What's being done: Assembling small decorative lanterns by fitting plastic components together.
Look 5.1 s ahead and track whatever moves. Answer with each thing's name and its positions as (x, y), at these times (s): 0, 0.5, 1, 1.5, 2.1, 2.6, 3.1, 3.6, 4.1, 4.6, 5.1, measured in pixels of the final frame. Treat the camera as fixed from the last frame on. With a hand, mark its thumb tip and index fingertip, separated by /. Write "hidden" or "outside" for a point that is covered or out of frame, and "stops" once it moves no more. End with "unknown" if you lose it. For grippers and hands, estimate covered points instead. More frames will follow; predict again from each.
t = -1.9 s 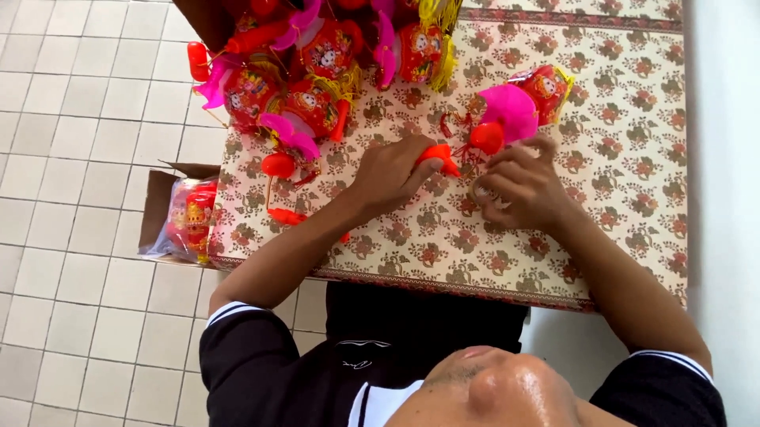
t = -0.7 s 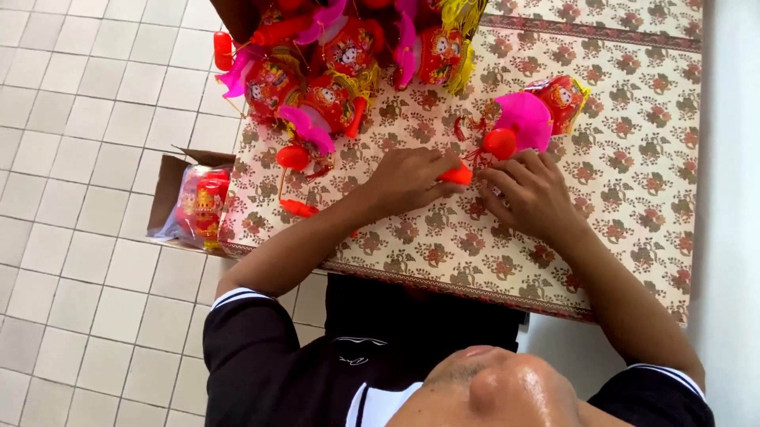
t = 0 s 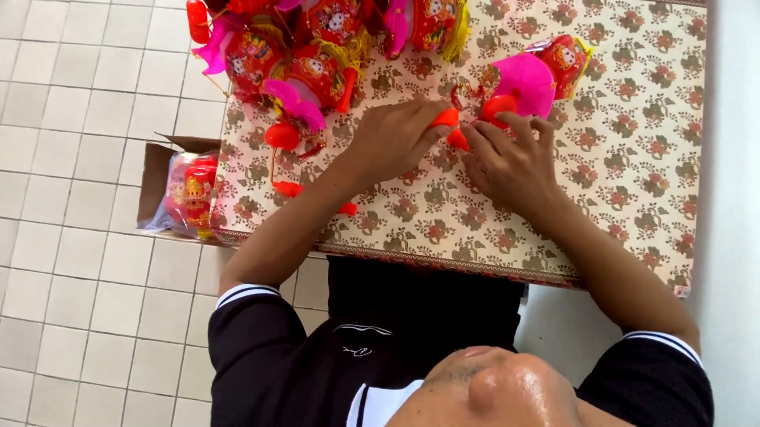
left hand: (449, 130)/(447, 107) (446, 144)/(445, 124) (454, 151)/(455, 131) (460, 156)/(463, 142) (461, 159)/(471, 142) (468, 165)/(480, 137) (463, 166)/(464, 148) (464, 163)/(446, 149) (467, 161)/(448, 150) (466, 168)/(449, 144) (463, 159)/(461, 141)
right hand: (464, 148)/(468, 131) (464, 145)/(466, 139) (478, 141)/(478, 135) (482, 151)/(482, 147) (479, 158)/(477, 156) (475, 163)/(490, 145) (473, 167)/(479, 154) (483, 162)/(490, 139) (480, 157)/(486, 140) (474, 150)/(481, 135) (473, 152)/(483, 136)

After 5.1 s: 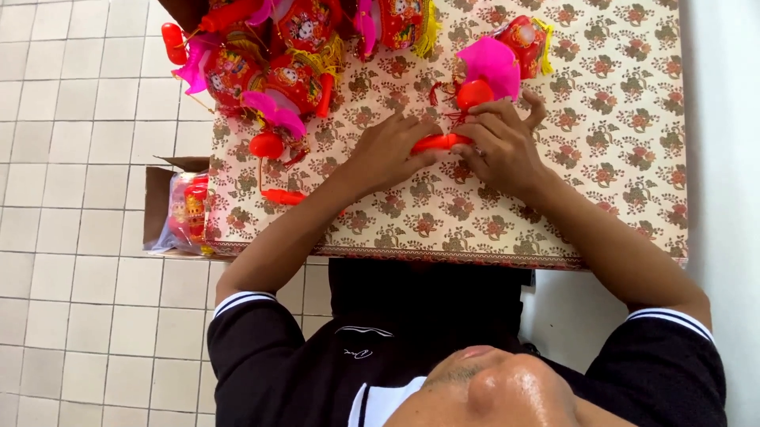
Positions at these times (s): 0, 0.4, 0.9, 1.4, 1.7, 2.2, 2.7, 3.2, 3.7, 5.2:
pink lantern roof with red handle: (483, 81) (483, 79) (483, 76) (486, 83) (476, 90) (462, 100) (485, 68) (466, 92) (442, 68) (425, 60)
red printed lantern body with yellow fringe: (522, 45) (522, 45) (522, 45) (522, 45) (512, 53) (489, 72) (462, 97) (446, 126) (435, 114) (428, 109)
left hand: (440, 153)/(438, 137) (440, 153)/(436, 135) (437, 156)/(437, 143) (440, 150)/(446, 129) (427, 128)/(424, 109) (428, 125)/(420, 112) (439, 140)/(415, 93) (452, 161)/(422, 95) (434, 138)/(404, 93) (425, 134)/(384, 92)
right hand: (450, 146)/(460, 130) (449, 144)/(458, 129) (448, 147)/(456, 132) (449, 151)/(459, 133) (510, 103)/(496, 100) (471, 122)/(480, 80) (498, 89)/(518, 63) (478, 116)/(489, 78) (483, 111)/(489, 89) (489, 121)/(492, 106)

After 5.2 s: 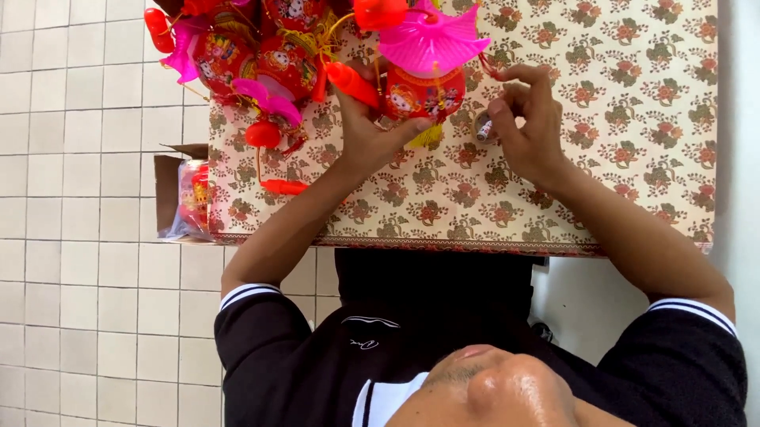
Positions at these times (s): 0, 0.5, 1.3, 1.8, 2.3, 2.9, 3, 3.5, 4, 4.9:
pink lantern roof with red handle: (422, 36) (454, 55) (419, 35) (423, 49) (433, 54) (465, 50) (476, 42) (441, 50) (418, 84) (410, 91)
red printed lantern body with yellow fringe: (424, 93) (444, 106) (423, 88) (425, 109) (433, 114) (463, 105) (469, 97) (492, 91) (477, 108) (466, 124)
left hand: (425, 118)/(379, 73) (453, 139)/(415, 73) (424, 116)/(377, 68) (390, 114)/(369, 48) (402, 124)/(381, 54) (436, 116)/(430, 91) (431, 108)/(431, 88) (383, 73)/(373, 46) (436, 136)/(390, 46) (432, 145)/(352, 56)
right hand: (496, 99)/(499, 83) (465, 127)/(486, 119) (468, 125)/(464, 123) (496, 94)/(496, 69) (501, 101)/(500, 98) (457, 134)/(501, 74) (463, 128)/(512, 69) (478, 126)/(516, 56) (478, 148)/(488, 79) (461, 164)/(472, 92)

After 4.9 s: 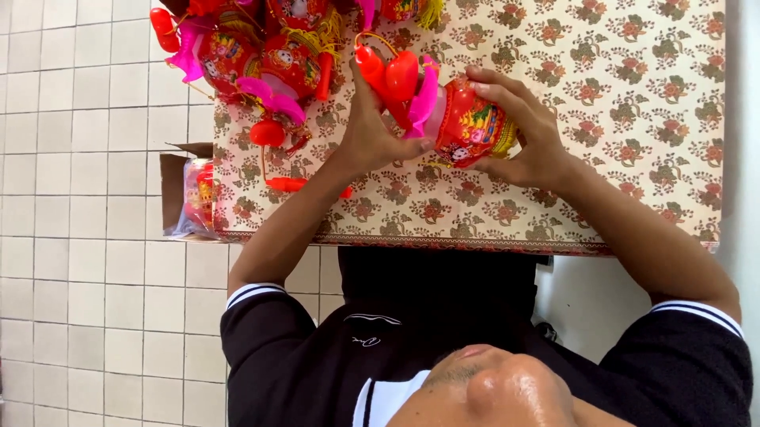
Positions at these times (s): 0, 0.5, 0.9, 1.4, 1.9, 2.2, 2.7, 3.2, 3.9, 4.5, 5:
pink lantern roof with red handle: (413, 89) (412, 85) (412, 96) (409, 95) (414, 102) (410, 90) (411, 88) (410, 94) (411, 88) (414, 93) (401, 79)
red printed lantern body with yellow fringe: (470, 122) (471, 107) (474, 107) (471, 110) (473, 121) (469, 119) (472, 111) (477, 116) (470, 110) (473, 116) (484, 94)
left hand: (435, 143)/(356, 53) (435, 137)/(382, 56) (435, 151)/(399, 78) (434, 152)/(389, 84) (437, 163)/(409, 95) (433, 146)/(394, 66) (435, 144)/(390, 71) (435, 147)/(387, 77) (437, 143)/(386, 68) (439, 148)/(388, 68) (423, 121)/(354, 47)
right hand: (464, 162)/(476, 89) (453, 169)/(473, 117) (484, 143)/(489, 67) (462, 153)/(491, 92) (470, 168)/(493, 79) (476, 123)/(468, 131) (464, 157)/(487, 76) (470, 161)/(511, 68) (465, 164)/(491, 94) (462, 132)/(475, 114) (475, 119)/(487, 108)

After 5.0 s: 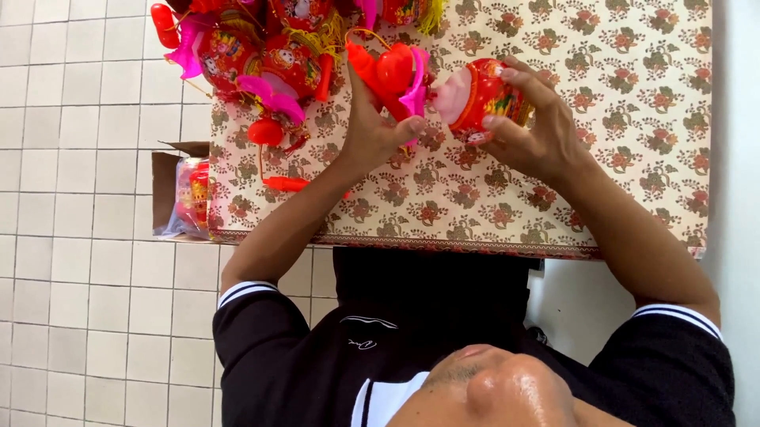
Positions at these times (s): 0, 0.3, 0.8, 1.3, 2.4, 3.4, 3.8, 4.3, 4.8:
pink lantern roof with red handle: (404, 81) (394, 68) (379, 66) (374, 64) (384, 69) stops
red printed lantern body with yellow fringe: (484, 97) (493, 87) (508, 73) (510, 73) (491, 90) (559, 31) (495, 69) (480, 92) (485, 90)
left hand: (425, 122)/(358, 48) (416, 105)/(364, 47) (358, 72)/(361, 46) (333, 66)/(369, 43) (366, 84)/(366, 53) (366, 80)/(364, 51) (365, 83)/(365, 48) (367, 79)/(357, 46) (374, 79)/(367, 49)
right hand: (475, 122)/(489, 111) (469, 133)/(505, 95) (479, 106)/(544, 76) (483, 105)/(540, 83) (470, 131)/(514, 81) (591, 53)/(549, 15) (500, 100)/(527, 37) (461, 133)/(491, 76) (468, 122)/(495, 72)

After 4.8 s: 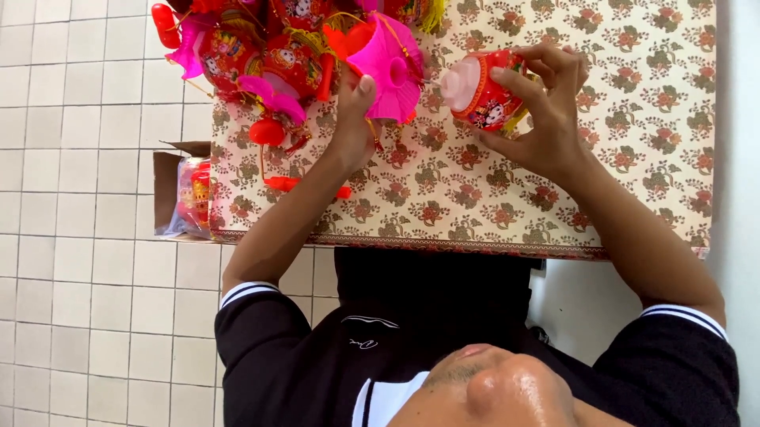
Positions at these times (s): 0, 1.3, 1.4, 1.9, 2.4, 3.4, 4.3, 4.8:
pink lantern roof with red handle: (384, 65) (411, 81) (411, 82) (414, 82) (418, 95) (428, 111) (412, 89) (406, 84)
red printed lantern body with yellow fringe: (486, 90) (495, 100) (498, 100) (520, 93) (516, 148) (504, 158) (515, 99) (513, 107)
left hand: (374, 79)/(367, 48) (419, 119)/(396, 55) (416, 119)/(397, 57) (393, 102)/(404, 57) (374, 83)/(421, 61) (433, 127)/(417, 68) (404, 99)/(378, 49) (395, 92)/(371, 49)
right hand: (468, 122)/(496, 71) (487, 142)/(524, 75) (493, 143)/(527, 71) (512, 124)/(551, 61) (514, 140)/(509, 101) (516, 117)/(462, 116) (546, 129)/(565, 78) (547, 138)/(562, 85)

